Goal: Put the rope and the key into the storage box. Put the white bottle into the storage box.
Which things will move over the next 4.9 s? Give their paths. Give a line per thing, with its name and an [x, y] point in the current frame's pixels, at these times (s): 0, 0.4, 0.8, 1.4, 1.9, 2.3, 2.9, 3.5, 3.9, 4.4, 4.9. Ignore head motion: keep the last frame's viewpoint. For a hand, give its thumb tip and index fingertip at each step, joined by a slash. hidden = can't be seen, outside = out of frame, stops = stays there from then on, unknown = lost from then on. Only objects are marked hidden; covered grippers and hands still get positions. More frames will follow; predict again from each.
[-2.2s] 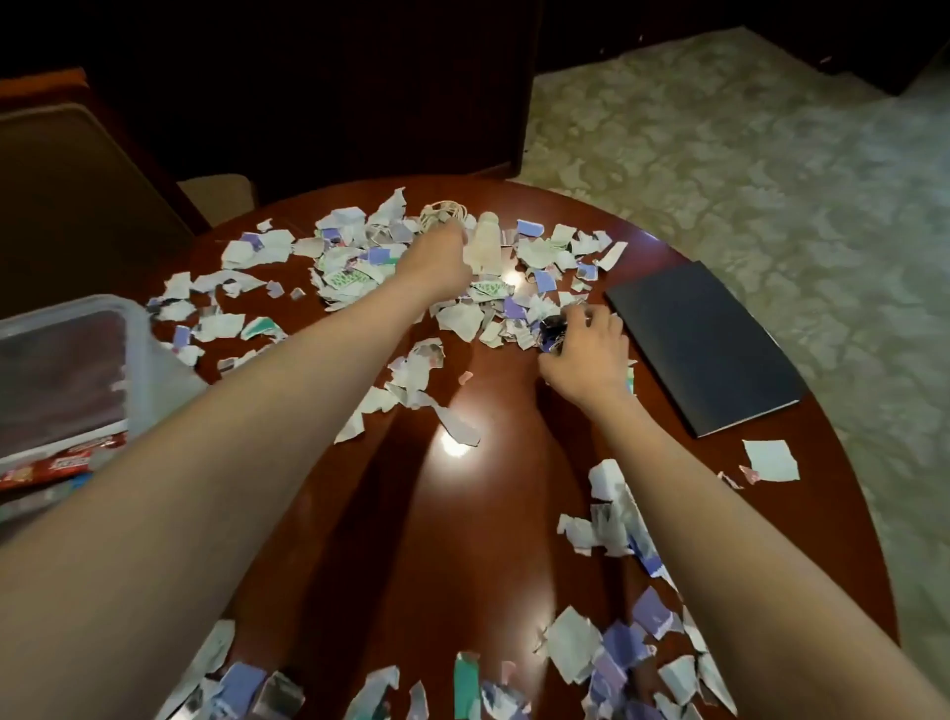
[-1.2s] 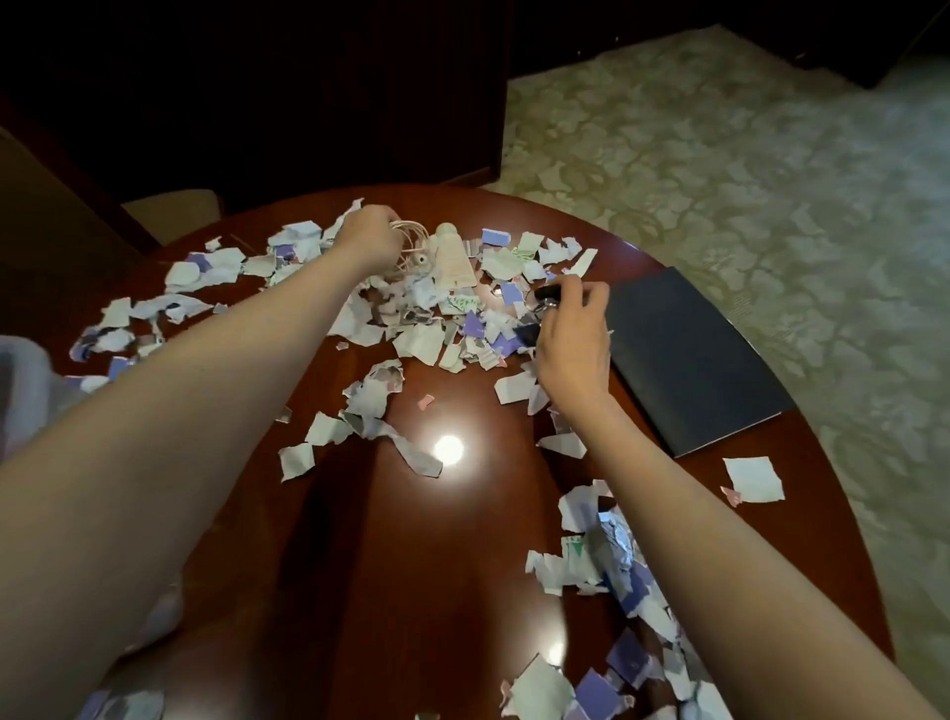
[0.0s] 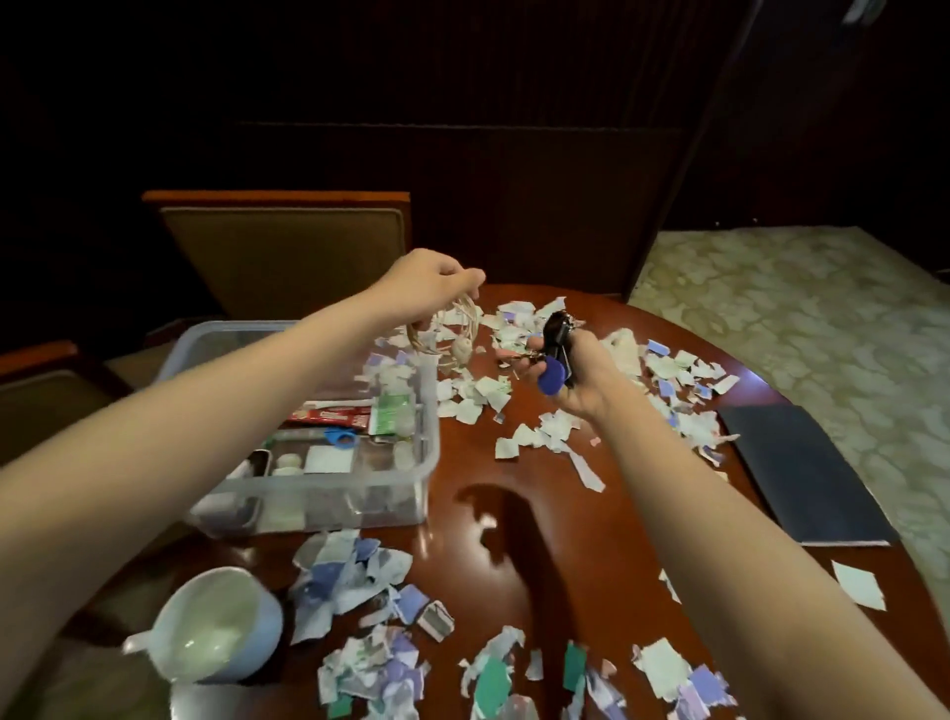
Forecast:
coiled beige rope: [450, 327] [315, 367] [352, 448] [370, 459] stops
keys with black and blue fobs: [555, 353] [428, 333] [384, 349] [379, 366] [362, 353] [350, 393] [315, 429] [313, 443] stops
left hand: [483, 265]/[476, 296] [349, 336]/[349, 321] [369, 414]/[368, 419] [366, 450]/[371, 450] [300, 391]/[317, 380] [320, 409]/[331, 404] [286, 423]/[291, 415] [280, 397]/[293, 396] [320, 337]/[330, 355] [459, 328]/[462, 342] [575, 371]/[578, 385]
right hand: [550, 333]/[536, 345] [421, 307]/[400, 326] [381, 315]/[363, 343] [354, 352]/[358, 359] [342, 363]/[358, 351] [352, 409]/[354, 392] [319, 441]/[314, 424] [329, 388]/[309, 392] [369, 333]/[362, 339] [507, 337]/[500, 347] [623, 393]/[618, 408]

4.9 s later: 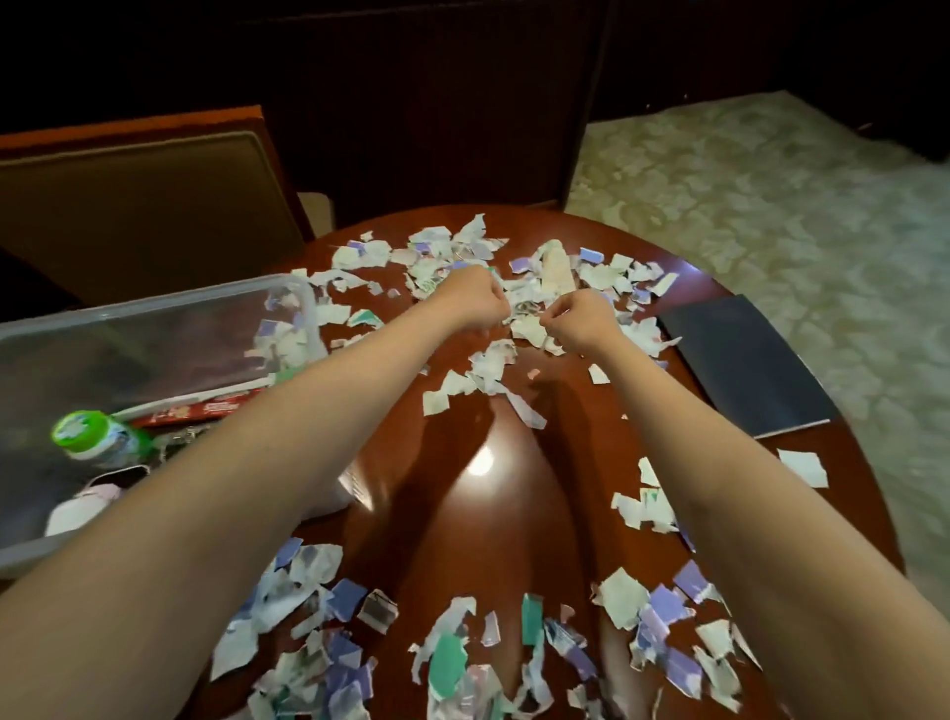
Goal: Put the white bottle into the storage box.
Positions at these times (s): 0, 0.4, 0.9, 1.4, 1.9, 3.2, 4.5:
small white bottle: [557, 270] [557, 270] [554, 261] [562, 262] [503, 245] [170, 440] [231, 492]
left hand: [497, 303]/[503, 319] [524, 304]/[531, 311] [517, 306]/[526, 308] [516, 294]/[526, 297] [489, 244]/[470, 239] [163, 436]/[179, 398] [146, 453]/[185, 441]
right hand: [556, 318]/[552, 337] [576, 296]/[568, 307] [544, 271]/[576, 261] [576, 263]/[578, 271] [519, 260]/[508, 275] [146, 411]/[157, 391] [215, 415]/[217, 422]

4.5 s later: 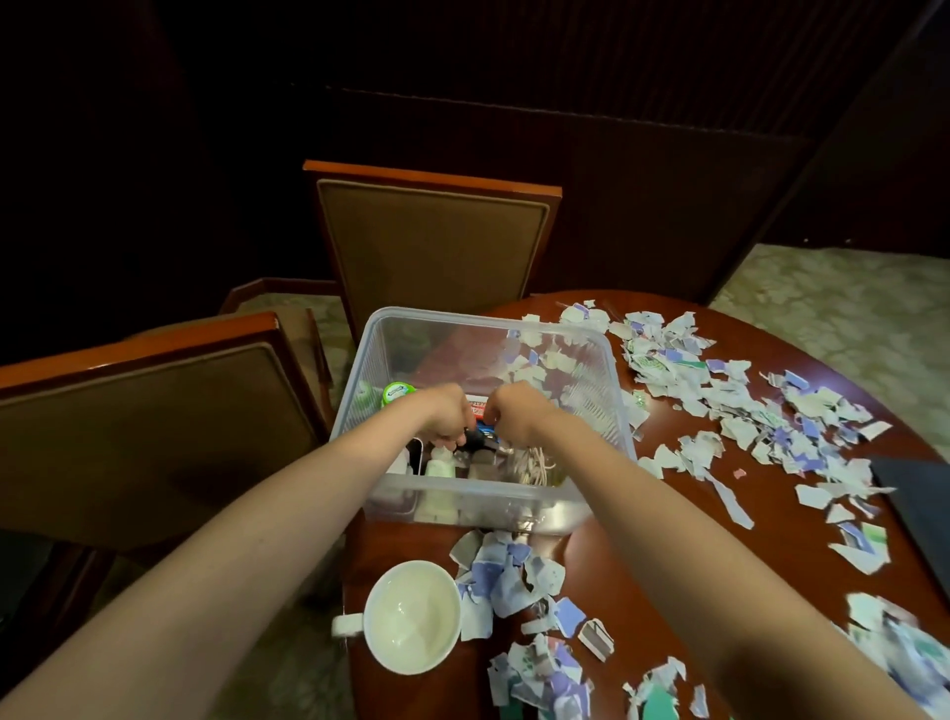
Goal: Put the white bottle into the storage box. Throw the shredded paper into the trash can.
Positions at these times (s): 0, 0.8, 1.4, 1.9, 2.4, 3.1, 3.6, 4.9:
handful of white and purple paper scraps: [888, 631] [888, 631] [888, 631] [888, 631] [914, 652] [911, 636] [900, 616] outside
left hand: [451, 434]/[468, 433] [573, 421]/[596, 431] [771, 592]/[798, 604] [923, 690]/[944, 699] outside/[932, 616] [944, 685]/[943, 631] [939, 653]/[928, 616] outside
right hand: [507, 422]/[496, 427] [621, 458]/[604, 451] [809, 612]/[783, 608] outside/[934, 661] outside [943, 679]/[911, 627] [949, 656]/[932, 666] outside

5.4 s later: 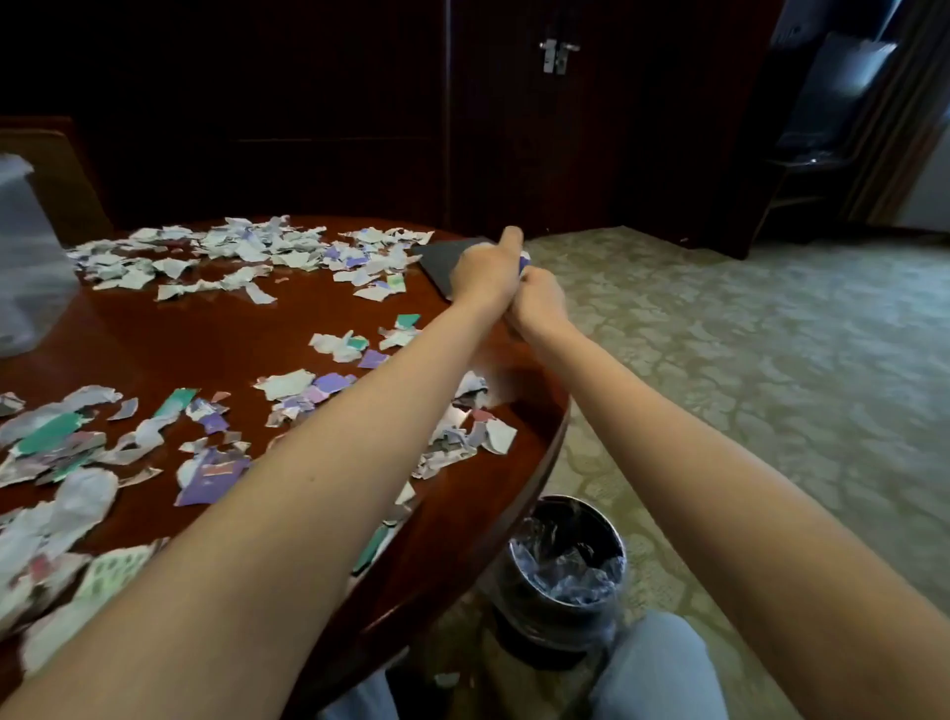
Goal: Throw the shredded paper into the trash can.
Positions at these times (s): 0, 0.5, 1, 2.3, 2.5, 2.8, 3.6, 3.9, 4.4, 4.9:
handful of white and purple paper scraps: [521, 269] [668, 355] [621, 449] [560, 561] [563, 569] stops
handful of white, teal and purple paper scraps: [453, 419] [453, 419] [453, 419] [453, 419] [453, 419] [453, 419] [453, 419] [453, 419] [408, 377] [388, 354]
left hand: [508, 229]/[519, 262] [668, 332]/[676, 356] [627, 429]/[630, 449] [567, 515]/[565, 530] [572, 510]/[566, 523] [581, 501]/[573, 508] [633, 368]/[640, 367] [567, 321]/[587, 313] [375, 310]/[353, 299] [365, 307]/[367, 310]
right hand: [504, 282]/[499, 292] [660, 363]/[657, 372] [625, 449]/[626, 457] [592, 532]/[584, 540] [595, 536]/[589, 545] [610, 538]/[600, 541] [657, 409]/[643, 403] [543, 375]/[541, 355] [417, 404]/[444, 331] [366, 371]/[386, 314]

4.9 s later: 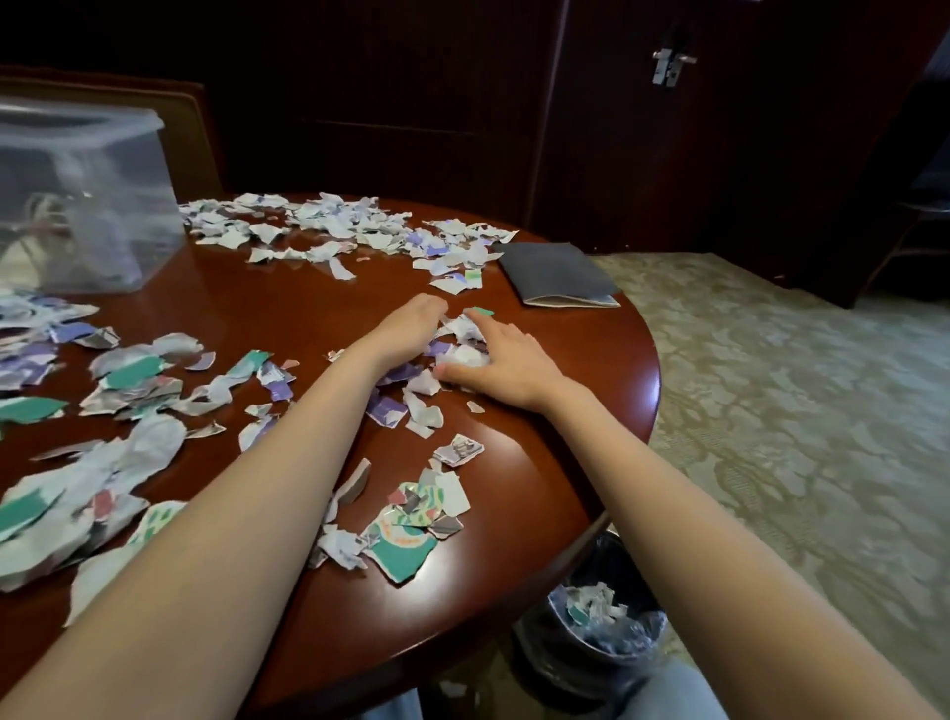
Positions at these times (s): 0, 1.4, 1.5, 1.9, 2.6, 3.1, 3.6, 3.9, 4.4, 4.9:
handful of white, teal and purple paper scraps: [453, 350] [548, 323] [547, 323] [529, 319] [635, 335] [719, 414] [652, 499] [629, 535] [603, 562] [589, 583]
left hand: [440, 299]/[440, 302] [515, 339]/[490, 360] [516, 333]/[490, 357] [513, 260]/[498, 299] [629, 299]/[638, 315] [723, 386]/[737, 402] [661, 473]/[674, 486] [642, 511]/[650, 524] [625, 538]/[627, 548] [605, 529]/[610, 541]
right hand: [431, 365]/[460, 309] [587, 294]/[564, 312] [583, 296]/[567, 319] [577, 311]/[568, 331] [677, 344]/[675, 349] [760, 420]/[755, 421] [690, 499]/[685, 500] [660, 532]/[659, 538] [632, 553]/[631, 553] [632, 550]/[623, 565]

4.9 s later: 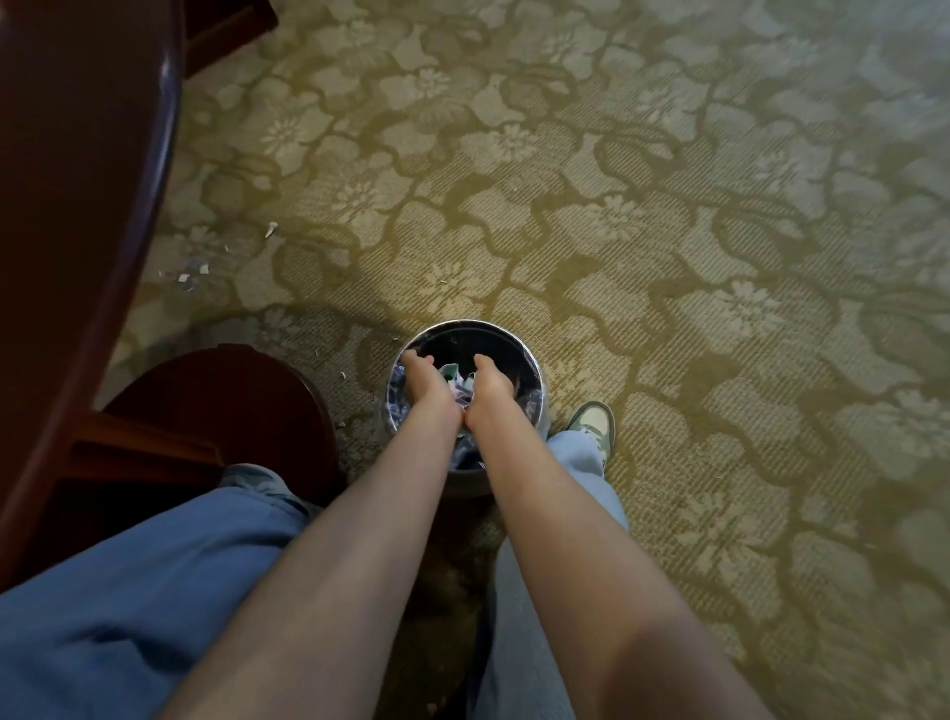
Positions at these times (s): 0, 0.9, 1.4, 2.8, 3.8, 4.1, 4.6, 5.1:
left hand: [419, 349]/[441, 352] [425, 303]/[439, 304] unknown
right hand: [467, 355]/[470, 369] [528, 320]/[488, 330] [477, 90]/[372, 84] outside unknown

